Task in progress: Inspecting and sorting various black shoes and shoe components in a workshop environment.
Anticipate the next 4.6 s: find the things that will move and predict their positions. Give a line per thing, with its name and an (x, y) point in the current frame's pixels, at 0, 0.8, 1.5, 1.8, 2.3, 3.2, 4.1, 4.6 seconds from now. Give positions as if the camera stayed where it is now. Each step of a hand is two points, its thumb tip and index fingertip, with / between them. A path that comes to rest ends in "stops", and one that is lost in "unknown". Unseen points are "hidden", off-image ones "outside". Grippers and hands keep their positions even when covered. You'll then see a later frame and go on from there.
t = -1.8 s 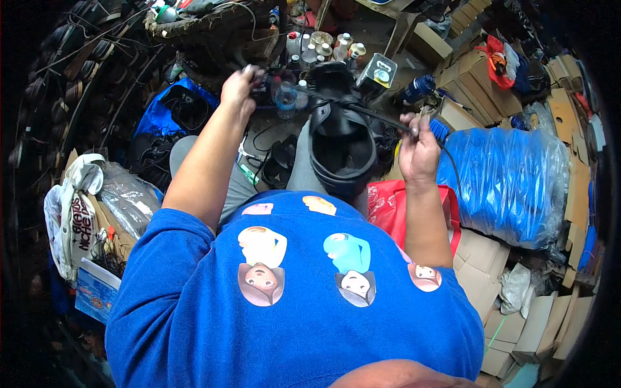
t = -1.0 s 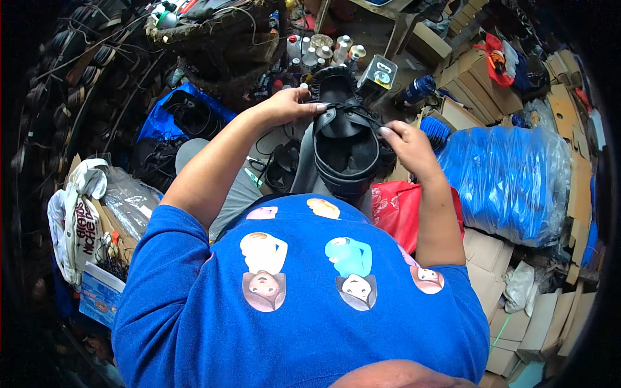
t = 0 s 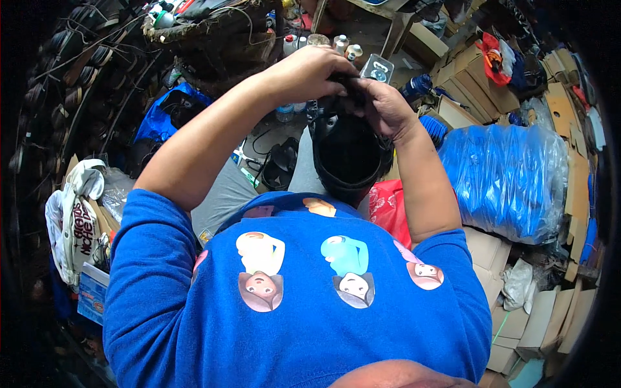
black laced pair of shoe uppers: (347, 141) (345, 141) (339, 140) (332, 134) (316, 124) hidden (290, 149) hidden
black leather shoe upper: hidden hidden hidden hidden hidden hidden (408, 225) (476, 219)
left hand: (342, 88)/(352, 72) (340, 104)/(349, 89) (337, 87)/(338, 97) (305, 86)/(304, 84) (304, 148)/(306, 135) (252, 148)/(247, 144) (291, 117)/(291, 114) (433, 183)/(429, 163)
right hand: (358, 76)/(340, 81) (353, 78)/(361, 77) (340, 107)/(345, 103) (352, 128)/(356, 134) (341, 157)/(349, 125) (487, 211)/(486, 204) (406, 241)/(415, 228) (464, 243)/(474, 231)

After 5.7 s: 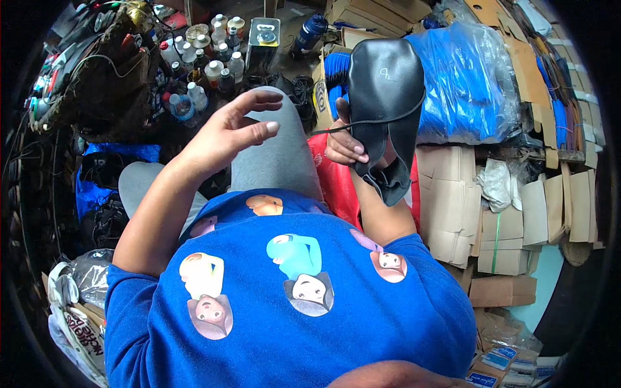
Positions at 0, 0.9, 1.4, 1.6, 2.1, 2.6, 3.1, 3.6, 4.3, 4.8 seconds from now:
black leather shoe upper: (385, 112) (190, 136) hidden hidden hidden hidden hidden hidden hidden hidden
black leather shoe upper: hidden hidden (358, 204) (393, 213) (409, 176) (418, 166) (431, 174) (442, 135) (388, 124) (179, 111)
red tote bag: (349, 184) (349, 184) (349, 184) (349, 184) (349, 184) (363, 189) (366, 190) (358, 174) stops
left hand: (279, 126)/(280, 97) (186, 137)/(180, 132) (202, 137)/(192, 128) (206, 124)/(199, 115) (322, 135)/(325, 106) (378, 146)/(377, 144) (337, 122)/(328, 132) (285, 154)/(293, 146) (326, 108)/(324, 82) (155, 65)/(168, 66)
right hand: (376, 108)/(334, 99) (372, 199)/(378, 187) (346, 219)/(362, 199) (394, 210)/(385, 203) (434, 177)/(405, 158) (431, 150)/(419, 146) (440, 160)/(441, 154) (453, 117)/(419, 106) (371, 95)/(349, 93) (193, 118)/(180, 88)

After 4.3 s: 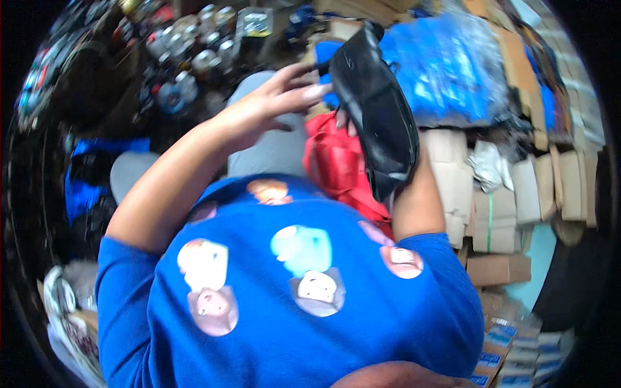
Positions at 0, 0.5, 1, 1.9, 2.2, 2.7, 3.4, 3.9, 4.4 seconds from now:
black leather shoe upper: hidden hidden (187, 155) (189, 184) (151, 181) (142, 134) (198, 178) (194, 173) (206, 189)
black leather shoe upper: (376, 109) (167, 102) (213, 76) (223, 59) (208, 58) (231, 31) (263, 45) (254, 43) (230, 48)
left hand: (315, 92)/(311, 69) (142, 58)/(155, 58) (194, 160)/(188, 157) (177, 147)/(177, 158) (93, 176)/(106, 170) (76, 156)/(88, 148) (192, 198)/(190, 187) (210, 201)/(215, 181) (199, 214)/(202, 201)
right hand: (358, 81)/(336, 80) (182, 107)/(168, 79) (215, 59)/(211, 62) (228, 40)/(224, 45) (221, 38)/(217, 40) (255, 9)/(239, 13) (262, 47)/(262, 39) (257, 42)/(257, 36) (233, 42)/(233, 38)

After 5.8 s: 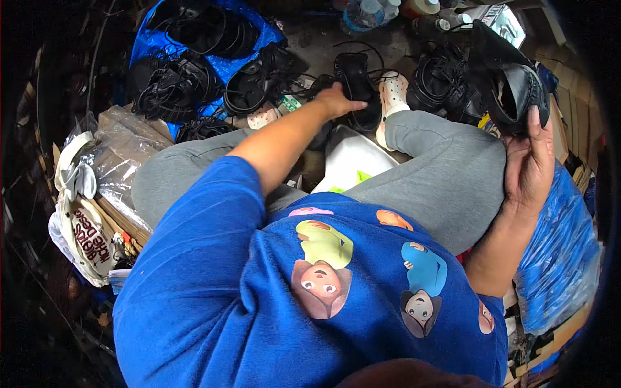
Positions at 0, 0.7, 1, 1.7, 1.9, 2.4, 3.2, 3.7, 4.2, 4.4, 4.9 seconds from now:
black laced pair of shoe uppers: (256, 81) (264, 70) hidden hidden hidden hidden hidden (248, 76) (248, 76) (248, 76) hidden
black leather shoe upper: (506, 80) (471, 88) (413, 108) (442, 178) (386, 153) (373, 90) (389, 106) (377, 119) (334, 105) (334, 105) hidden
black leather shoe upper: hidden hidden hidden hidden hidden (425, 296) (462, 311) (492, 237) (480, 215) (486, 198) (516, 236)
black leather shoe upper: (356, 89) (365, 79) (365, 79) (365, 79) (365, 79) (365, 79) (365, 79) (365, 79) (365, 79) (365, 79) (326, 118)
left hand: (361, 106)/(336, 87) (297, 95)/(293, 86) (339, 71)/(333, 61) (349, 156)/(370, 111) (355, 145)/(385, 155) (366, 87)/(381, 90) (406, 110)/(409, 108) (369, 144)/(358, 111) (305, 102)/(309, 93) (316, 84)/(330, 73) (297, 123)/(301, 94)
right hand: (539, 113)/(532, 92) (484, 125)/(480, 98) (498, 194)/(478, 143) (511, 240)/(491, 230) (359, 229)/(366, 198) (456, 283)/(458, 280) (463, 324)/(470, 313) (468, 249)/(489, 239) (453, 251)/(464, 232) (457, 245)/(467, 230) (519, 263)/(522, 229)

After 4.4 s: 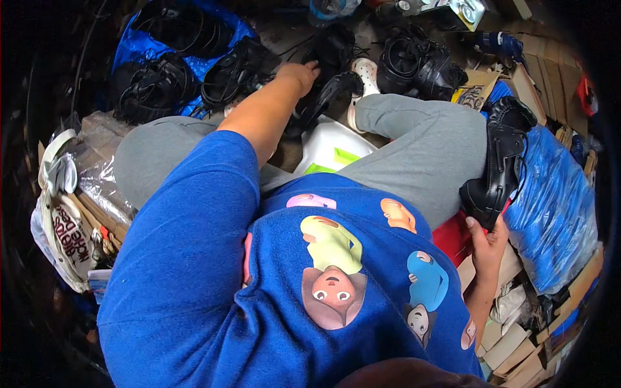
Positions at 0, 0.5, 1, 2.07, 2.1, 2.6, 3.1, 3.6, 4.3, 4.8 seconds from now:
black leather shoe upper: (498, 160) (531, 194) (552, 204) (493, 165) (491, 165) (513, 183) (444, 136) (476, 133) (469, 119) (454, 128)
black leather shoe upper: (332, 50) (320, 96) (471, 156) (465, 145) (464, 145) (476, 138) (422, 119) (445, 112) (441, 102) (432, 118)
left hand: (305, 80)/(317, 69) (294, 109)/(295, 80) (387, 221)/(455, 210) (423, 183)/(428, 132) (426, 185)/(428, 135) (460, 228)/(469, 182) (409, 215)/(423, 191) (450, 213)/(415, 182) (448, 206)/(440, 175) (439, 64)/(444, 85)
right hand: (471, 221)/(477, 205) (534, 228)/(529, 195) (547, 250)/(547, 246) (430, 203)/(456, 177) (424, 206)/(453, 180) (446, 233)/(461, 220) (464, 121)/(465, 106) (499, 133)/(493, 130) (458, 129)/(476, 114) (513, 129)/(499, 112)

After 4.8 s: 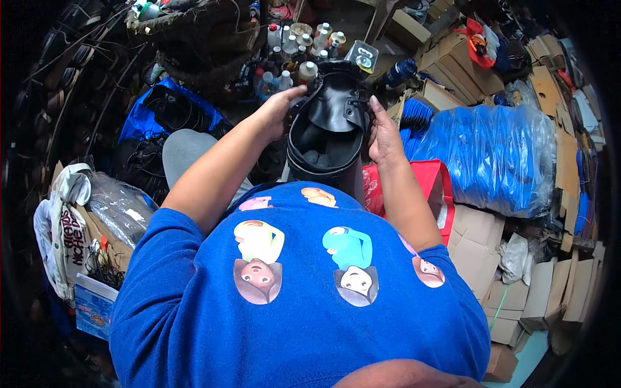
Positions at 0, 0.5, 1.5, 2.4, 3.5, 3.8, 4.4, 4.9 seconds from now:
black leather shoe upper: (330, 121) (334, 128) (348, 128) (352, 120) (348, 124) (353, 126) (348, 126) (342, 129)
black leather shoe upper: (327, 131) (332, 138) (344, 138) (348, 130) (345, 134) (350, 135) (345, 133) (339, 137)
left hand: (304, 91)/(315, 101) (349, 94)/(337, 83) (336, 79)/(344, 62) (362, 53)/(374, 45) (336, 85)/(332, 88) (344, 94)/(334, 91) (374, 66)/(386, 58) (363, 86)/(369, 62)
right hand: (372, 99)/(363, 98) (379, 76)/(376, 70) (379, 70)/(362, 78) (402, 86)/(398, 84) (392, 127)/(392, 128) (400, 81)/(388, 77) (377, 75)/(360, 74) (374, 71)/(368, 70)

